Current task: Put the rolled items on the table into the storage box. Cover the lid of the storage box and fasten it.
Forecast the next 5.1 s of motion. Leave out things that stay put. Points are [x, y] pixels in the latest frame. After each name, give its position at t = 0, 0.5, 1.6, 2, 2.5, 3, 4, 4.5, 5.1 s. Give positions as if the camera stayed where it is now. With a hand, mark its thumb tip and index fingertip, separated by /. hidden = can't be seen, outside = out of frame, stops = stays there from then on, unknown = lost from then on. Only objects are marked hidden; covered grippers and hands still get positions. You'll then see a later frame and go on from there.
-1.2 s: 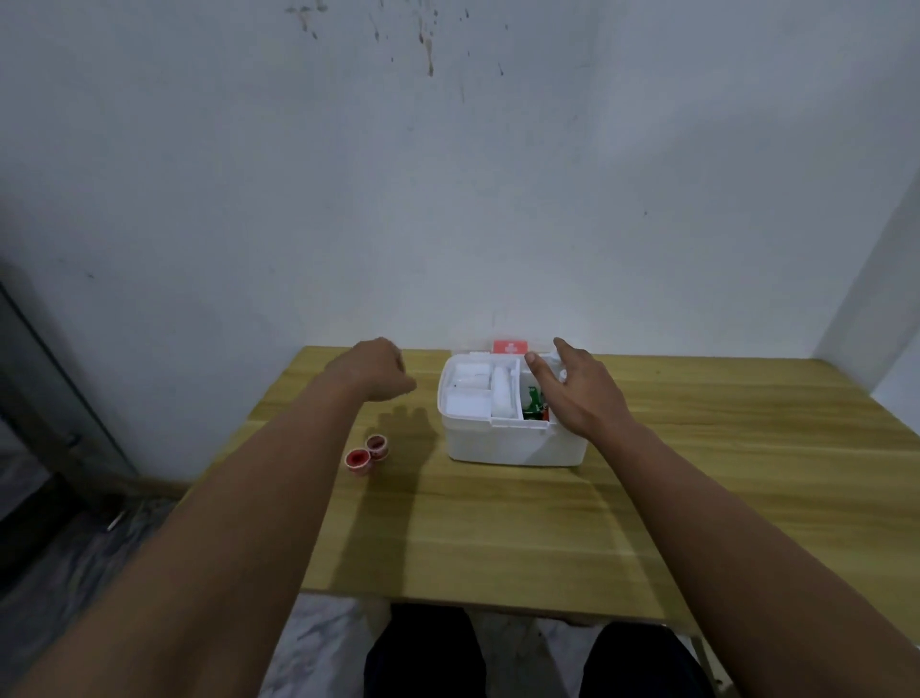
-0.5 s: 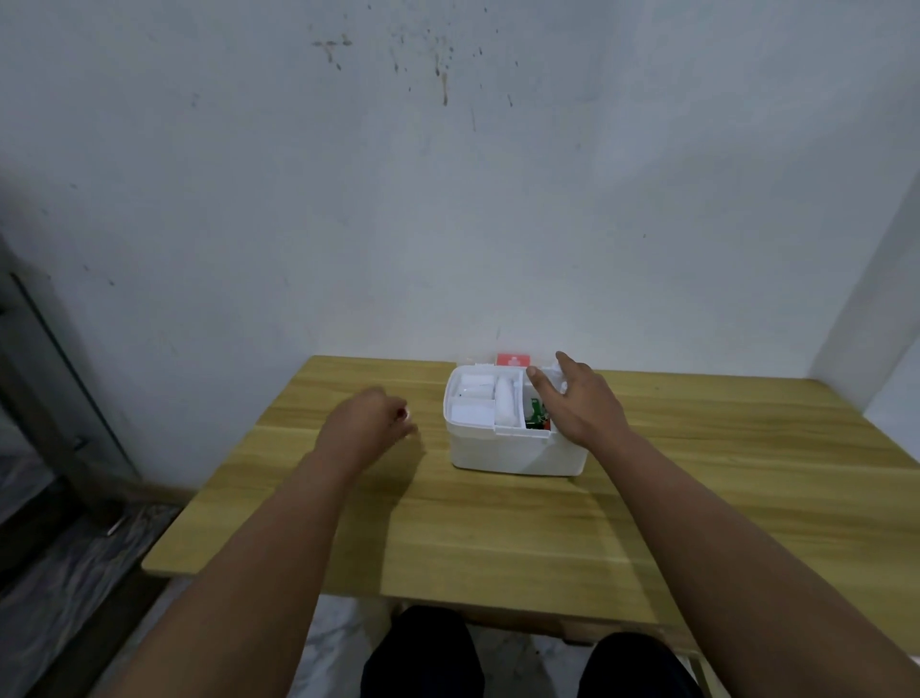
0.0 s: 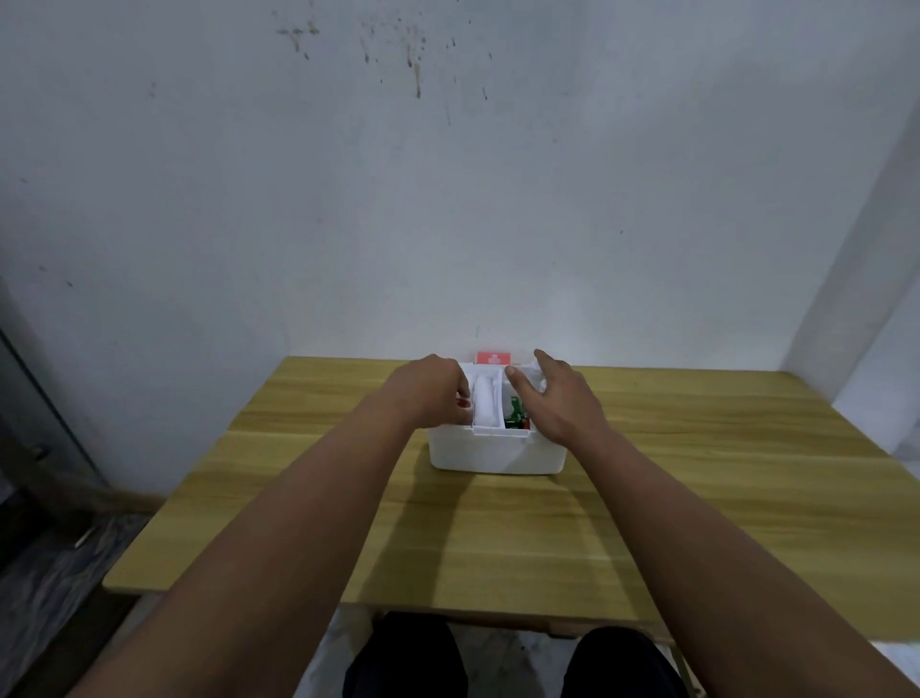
white first-aid storage box: [496, 433] [496, 433] [496, 433] [496, 433] [496, 433] [496, 433] [499, 430] [509, 400] [513, 377]
clear box lid with red handle and latch: [493, 358] [493, 358] [497, 341] [502, 317] [499, 348] [498, 391] [501, 389] [511, 360] [514, 338]
left hand: [467, 409]/[463, 405] [450, 386]/[443, 386] [454, 323]/[445, 361] [456, 289]/[433, 315] [437, 320]/[429, 366] [453, 381]/[425, 365] [466, 399]/[440, 366] [478, 368]/[445, 343] [486, 342]/[456, 322]
right hand: [512, 369]/[539, 350] [512, 367]/[539, 350] [550, 330]/[554, 358] [569, 285]/[568, 335] [560, 333]/[585, 380] [543, 386]/[547, 393] [508, 436]/[566, 377] [530, 370]/[572, 351] [532, 345]/[575, 333]

